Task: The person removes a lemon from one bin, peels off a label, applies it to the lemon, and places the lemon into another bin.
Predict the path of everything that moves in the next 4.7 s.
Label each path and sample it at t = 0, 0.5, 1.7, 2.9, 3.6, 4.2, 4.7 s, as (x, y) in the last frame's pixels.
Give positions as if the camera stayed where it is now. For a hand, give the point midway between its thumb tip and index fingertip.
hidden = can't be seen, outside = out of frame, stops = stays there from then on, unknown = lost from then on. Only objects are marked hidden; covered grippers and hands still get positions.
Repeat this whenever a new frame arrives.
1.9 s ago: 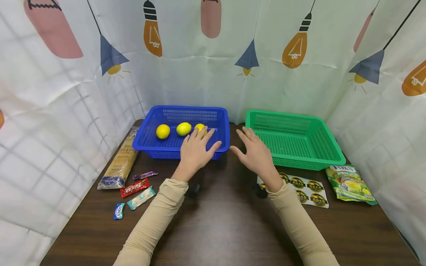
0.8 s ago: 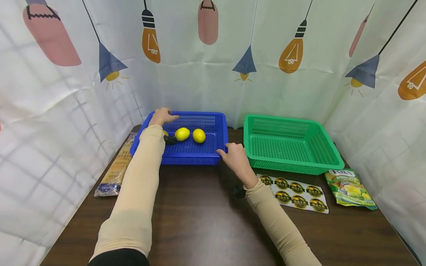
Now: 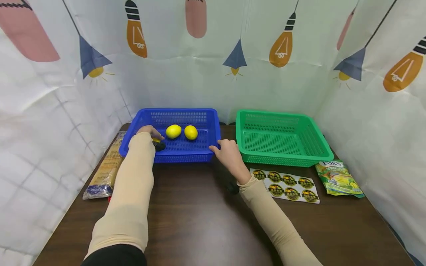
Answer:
yellow lemon: (156, 140) (167, 100) (227, 179) (225, 175) (222, 180) (226, 176) (243, 136)
round black and yellow sticker: (258, 174) hidden (256, 171) (226, 175) (223, 179) (229, 174) (245, 135)
left hand: (149, 136) (162, 99) (223, 172) (221, 169) (217, 173) (220, 170) (222, 160)
right hand: (205, 147) (231, 161) (250, 171) (219, 170) (220, 174) (219, 174) (235, 131)

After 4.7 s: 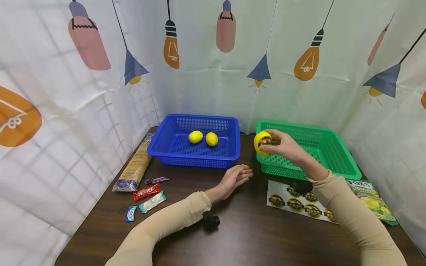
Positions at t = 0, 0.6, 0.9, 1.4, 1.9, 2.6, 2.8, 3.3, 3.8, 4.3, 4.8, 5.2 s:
yellow lemon: (264, 143) (273, 127) (271, 139) (268, 146) (271, 145) (277, 144) stops
yellow lemon: (212, 139) (212, 139) (212, 139) (212, 139) (212, 139) (212, 139) (212, 139) (212, 139) (212, 141) (216, 131) (223, 118) (235, 160)
round black and yellow sticker: (266, 143) (275, 125) (271, 138) (269, 143) hidden hidden hidden hidden hidden hidden hidden hidden
left hand: (241, 167) (258, 161) (259, 165) (258, 164) (244, 172) (225, 157) (218, 138) (207, 117) (210, 136) (211, 129) (218, 114) (230, 156)
right hand: (256, 139) (269, 125) (264, 138) (262, 141) (251, 140) (234, 156) (233, 153) (227, 155) (229, 155) (228, 155) (246, 171) (270, 187)

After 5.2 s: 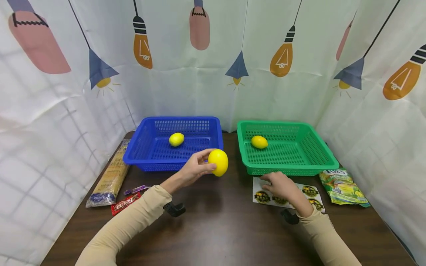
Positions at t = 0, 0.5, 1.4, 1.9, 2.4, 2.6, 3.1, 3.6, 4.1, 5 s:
yellow lemon: (218, 163) (228, 191) (233, 193) (229, 191) (229, 188) (229, 189) (228, 187) (231, 187) (249, 142) (249, 142)
round black and yellow sticker: (262, 197) (262, 198) (233, 192) (231, 193) (230, 191) (230, 191) (228, 188) (233, 188) (251, 143) (249, 143)
left hand: (212, 159) (223, 189) (226, 189) (223, 185) (224, 184) (223, 183) (222, 181) (225, 182) (226, 170) (241, 166)
right hand: (255, 185) (254, 198) (228, 189) (224, 189) (224, 187) (225, 187) (226, 183) (223, 186) (241, 142) (242, 145)

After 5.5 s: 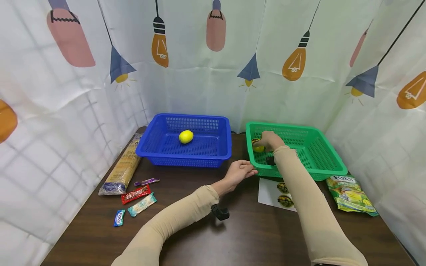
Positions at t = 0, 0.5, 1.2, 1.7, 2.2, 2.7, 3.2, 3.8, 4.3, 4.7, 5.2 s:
yellow lemon: (186, 137) (186, 137) (186, 137) (186, 137) (189, 138) (193, 134) (210, 126) (229, 184) (235, 182) stops
round black and yellow sticker: (286, 200) (286, 200) (286, 200) (286, 200) (286, 200) (286, 200) (286, 200) (286, 200) (285, 204) (267, 186) (241, 181)
left hand: (247, 167) (228, 163) (196, 125) (181, 122) (181, 137) (187, 135) (204, 125) (225, 183) (231, 180) (234, 181) (231, 177)
right hand: (252, 144) (232, 134) (219, 152) (218, 152) (218, 151) (218, 151) (235, 170) (279, 203) (283, 205) (265, 186) (236, 178)

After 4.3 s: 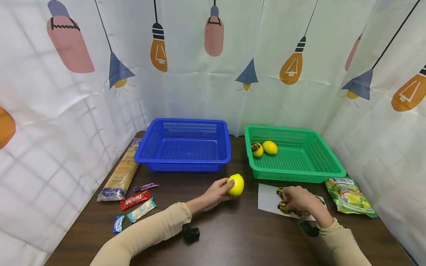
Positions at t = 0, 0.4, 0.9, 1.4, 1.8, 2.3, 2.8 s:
yellow lemon: (235, 185) (239, 186) (238, 186) (237, 185) (238, 183) (254, 159) hidden
round black and yellow sticker: (285, 207) (267, 189) (241, 184) (237, 185) (237, 183) (255, 159) hidden
left hand: (230, 184) (234, 184) (231, 180) (231, 182) (232, 178) (237, 166) unknown
right hand: (282, 208) (264, 188) (236, 182) (230, 182) (233, 179) (246, 155) unknown

